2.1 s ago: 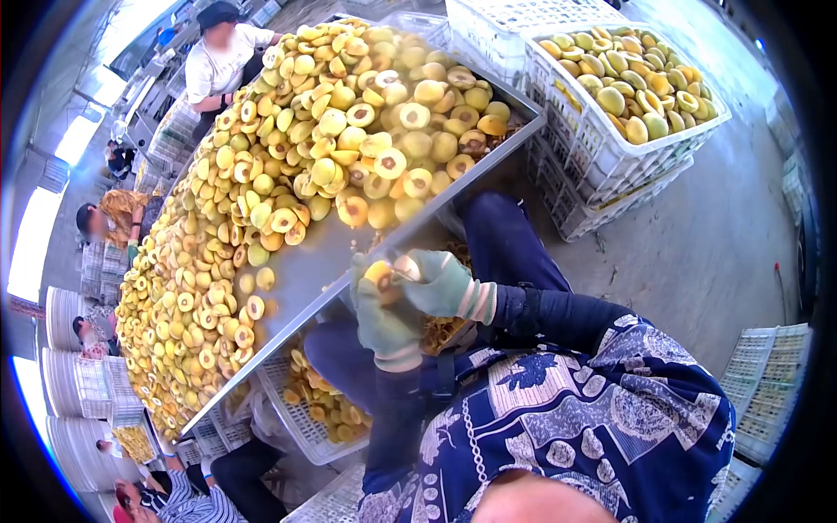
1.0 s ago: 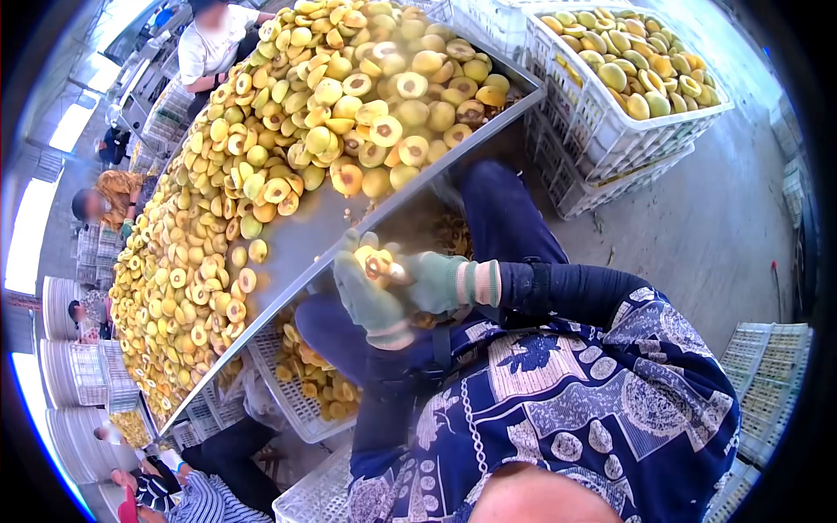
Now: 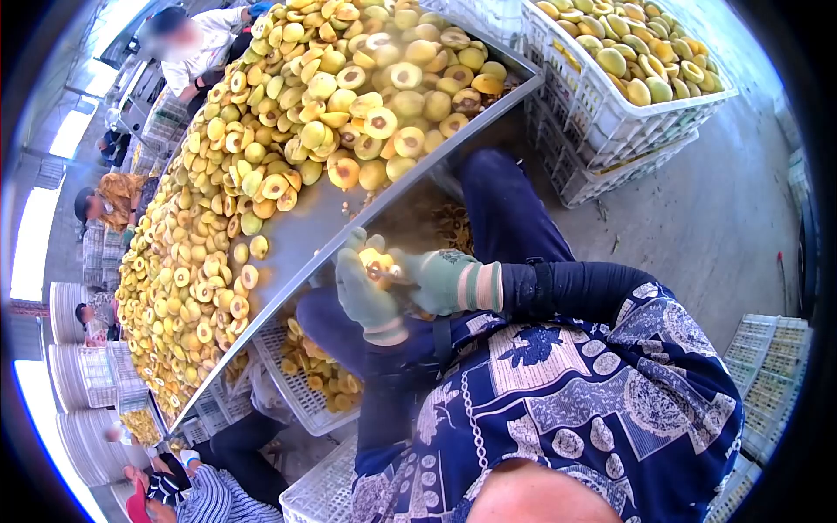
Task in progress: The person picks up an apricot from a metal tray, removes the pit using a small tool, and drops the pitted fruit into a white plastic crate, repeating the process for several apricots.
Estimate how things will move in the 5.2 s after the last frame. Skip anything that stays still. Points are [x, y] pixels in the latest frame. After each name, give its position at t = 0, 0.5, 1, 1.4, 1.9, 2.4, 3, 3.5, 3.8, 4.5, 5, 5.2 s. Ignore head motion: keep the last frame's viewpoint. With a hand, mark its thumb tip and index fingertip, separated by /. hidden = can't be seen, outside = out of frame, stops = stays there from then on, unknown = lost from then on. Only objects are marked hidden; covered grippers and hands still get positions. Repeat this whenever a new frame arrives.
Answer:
small metal pitting tool: [392, 272] [390, 286] [398, 246] [413, 225] [385, 202] [388, 247] [397, 263] [389, 267] [404, 253] [453, 168] [398, 236] [392, 243]
orange-yellow apricot half: [343, 173] [343, 173] [343, 173] [344, 169] [358, 192] [369, 231] [382, 247] [363, 255] hidden hidden hidden hidden
yellow apricot half: [409, 141] [409, 141] [409, 141] [409, 141] [409, 141] [409, 141] [409, 141] [409, 141] [409, 141] [399, 156] [372, 235] [374, 237]
left hand: [340, 252]/[354, 232] [341, 255]/[359, 235] [268, 299]/[267, 296] [332, 181]/[312, 179] [356, 195]/[362, 187] [329, 233]/[349, 204] [354, 234]/[365, 217] [350, 246]/[333, 225] [262, 299]/[252, 301] [403, 146]/[394, 141] [334, 226]/[364, 201] [336, 230]/[359, 207]
right hand: [398, 293]/[398, 270] [399, 310]/[405, 313] [398, 273]/[409, 288] [410, 243]/[418, 255] [385, 218]/[387, 213] [397, 261]/[387, 232] [403, 281]/[400, 264] [393, 286]/[402, 306] [406, 274]/[429, 288] [438, 177]/[440, 186] [397, 246]/[400, 236] [406, 261]/[403, 239]

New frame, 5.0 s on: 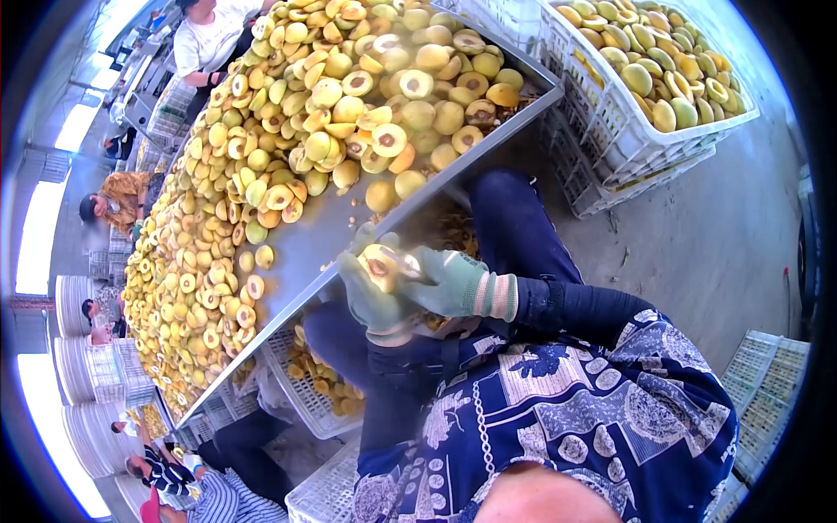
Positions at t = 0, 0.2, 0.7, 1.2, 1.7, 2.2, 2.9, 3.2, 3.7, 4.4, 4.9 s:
small metal pitting tool: [407, 267] [400, 272] [411, 281] [396, 314] [412, 312] [401, 320] [391, 309] [407, 285] [406, 290] [424, 277] [404, 245]
yellow apricot half: [379, 265] [381, 269] [398, 282] [373, 316] [388, 311] [384, 313] [298, 340] hidden hidden hidden hidden
yellow apricot half: [381, 196] [381, 196] [381, 196] [381, 196] [381, 196] [381, 196] [381, 196] [381, 196] [387, 209] [368, 212] [368, 252]
left hand: [340, 258]/[371, 228] [342, 264]/[367, 233] [362, 256]/[394, 247] [339, 310]/[354, 284] [355, 302]/[372, 285] [349, 303]/[375, 281] [285, 331]/[277, 322] [339, 255]/[333, 238] [383, 221]/[362, 206] [383, 210]/[351, 192] [384, 252]/[354, 230]
right hand: [405, 279]/[408, 265] [414, 291]/[411, 267] [434, 301]/[419, 277] [399, 332]/[388, 321] [415, 323]/[407, 316] [405, 330]/[412, 335] [393, 334]/[402, 344] [403, 304]/[409, 314] [402, 306]/[408, 315] [417, 299]/[425, 306] [385, 260]/[391, 272]

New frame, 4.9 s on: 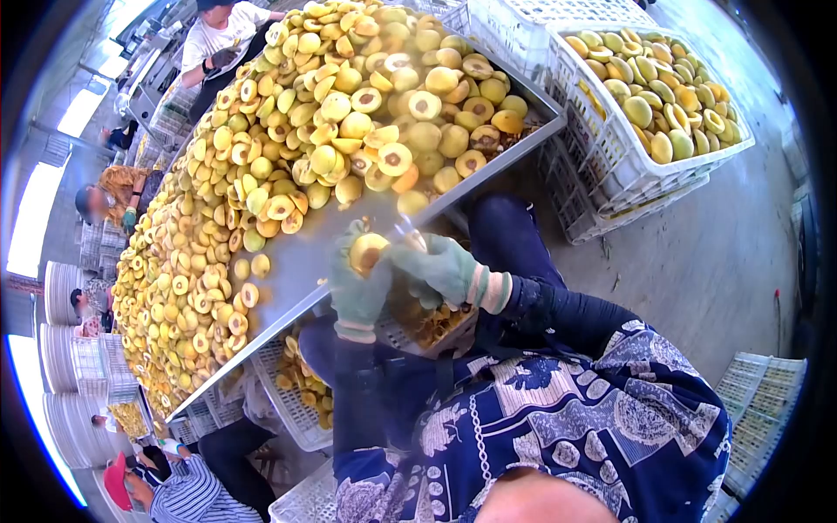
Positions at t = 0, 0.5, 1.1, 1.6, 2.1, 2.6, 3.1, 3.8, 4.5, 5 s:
small metal pitting tool: [412, 237] [412, 256] [396, 302] [399, 309] [399, 317] [392, 331] [387, 315] [437, 262] [397, 267] [394, 284]
yellow apricot half: [369, 252] [390, 283] [378, 300] [385, 307] [387, 310] [383, 305] [334, 317] hidden hidden hidden
yellow apricot half: [412, 203] [412, 203] [412, 203] [412, 203] [412, 203] [412, 203] [412, 203] [396, 224] [372, 256] [374, 272]
left hand: [389, 248]/[358, 225] [360, 266]/[389, 251] [335, 296]/[354, 266] [345, 292]/[367, 274] [355, 291]/[371, 285] [348, 294]/[357, 272] [330, 298]/[317, 290] [426, 187]/[388, 195] [337, 241]/[370, 216] [343, 261]/[356, 236]
right hand: [393, 251]/[398, 266] [396, 274]/[403, 271] [402, 321]/[394, 293] [413, 329]/[409, 309] [412, 338]/[408, 322] [398, 361]/[405, 368] [389, 341]/[395, 360] [434, 279]/[435, 282] [398, 283]/[398, 260] [399, 302]/[392, 277]

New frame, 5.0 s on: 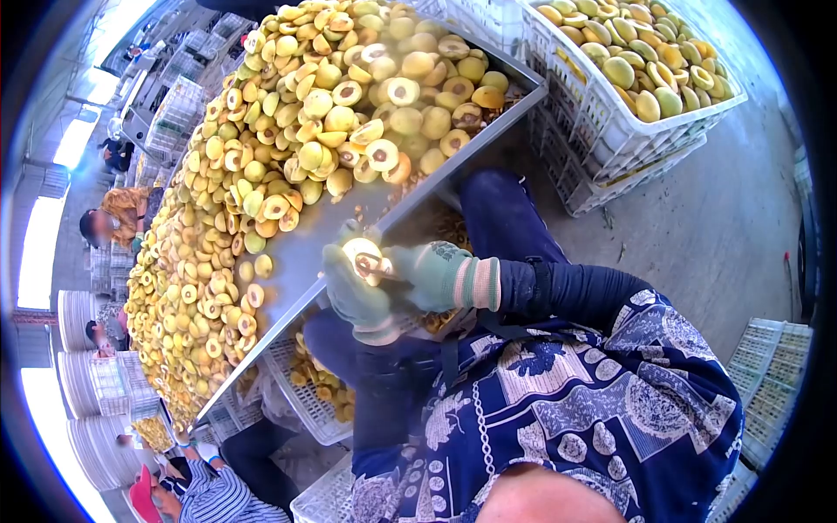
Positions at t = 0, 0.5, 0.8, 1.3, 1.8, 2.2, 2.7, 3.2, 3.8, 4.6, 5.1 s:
small metal pitting tool: [385, 269] [389, 248] [392, 256] [383, 271] [380, 280] [386, 281] [389, 284] [386, 297] [381, 311] [372, 322] [370, 324]
yellow apricot half: [362, 259] [370, 248] [355, 256] [360, 268] [362, 279] [366, 281] [376, 281] [374, 283] [373, 297] [365, 309] [358, 312]
left hand: [329, 251]/[342, 226] [343, 246]/[351, 216] [332, 253]/[332, 226] [330, 255]/[330, 233] [326, 266]/[339, 245] [331, 263]/[345, 245] [344, 260]/[361, 246] [342, 263]/[361, 252] [348, 278]/[360, 267] [335, 295]/[354, 275] [336, 299]/[331, 285]
right hand: [391, 286]/[382, 263] [389, 269]/[387, 256] [396, 272]/[403, 258] [393, 289]/[395, 266] [393, 305]/[390, 281] [393, 304]/[385, 280] [402, 301]/[398, 291] [394, 327]/[398, 320] [392, 338]/[395, 343] [380, 333]/[381, 353] [375, 332]/[375, 352]

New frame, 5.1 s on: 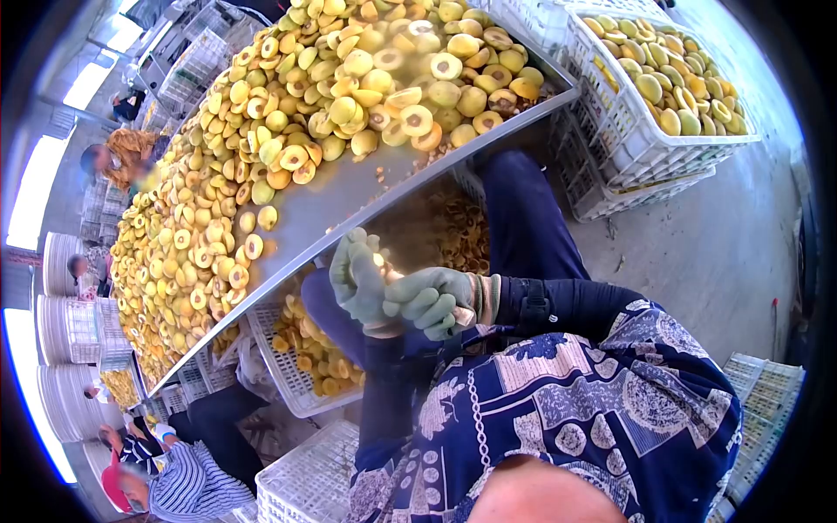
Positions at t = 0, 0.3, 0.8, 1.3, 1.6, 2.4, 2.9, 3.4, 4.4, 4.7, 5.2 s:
small metal pitting tool: [391, 275] [408, 235] [463, 184] [451, 163] [424, 208] [424, 231] [424, 247] [433, 247] [406, 250] [424, 228] [464, 190]
yellow apricot half: [378, 261] [269, 307] hidden hidden hidden hidden hidden hidden hidden hidden hidden
yellow apricot half: [416, 120] [416, 120] [417, 114] [436, 165] [397, 205] [415, 219] [417, 232] [423, 232] [355, 258] hidden hidden
left hand: [355, 246]/[351, 232] [277, 275]/[268, 274] [435, 114]/[402, 109] [432, 161]/[433, 150] [356, 195]/[390, 171] [378, 191]/[409, 188] [388, 208]/[411, 197] [413, 219]/[410, 207] [341, 248]/[337, 231] [278, 257]/[269, 257] [433, 125]/[415, 111]
right hand: [393, 285]/[392, 304] [403, 261]/[407, 266] [455, 201]/[457, 212] [430, 167]/[419, 172] [415, 220]/[409, 190] [451, 259]/[445, 248] [442, 269]/[440, 268] [435, 277]/[444, 282] [412, 263]/[416, 283] [418, 245]/[421, 258] [452, 206]/[454, 222]

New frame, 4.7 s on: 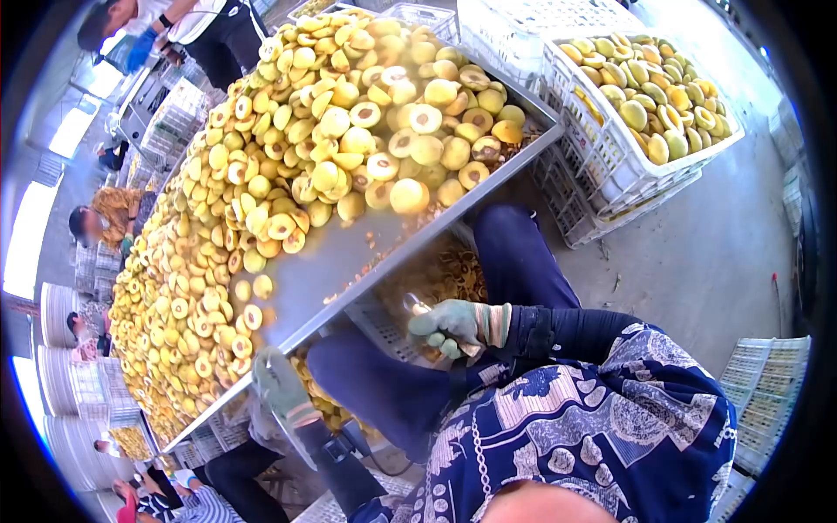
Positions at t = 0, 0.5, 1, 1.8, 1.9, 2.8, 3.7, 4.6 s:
small metal pitting tool: [417, 306] [454, 265] [410, 291] [413, 322] [417, 319] [408, 336] [408, 318] [413, 306]
yellow apricot half: [408, 196] [406, 190] [389, 287] [401, 334] [407, 336] [395, 360] [393, 315] [393, 308]
left hand: [277, 344]/[269, 341] [416, 188]/[395, 173] [351, 277]/[376, 246] [359, 330]/[371, 289] [364, 331]/[375, 290] [353, 357]/[363, 307] [370, 306]/[372, 275] [354, 303]/[365, 266]
right hand: [413, 324]/[417, 337] [443, 285]/[447, 299] [410, 311]/[412, 293] [421, 342]/[415, 331] [427, 339]/[422, 330] [411, 355]/[399, 331] [420, 340]/[424, 332] [417, 326]/[428, 311]

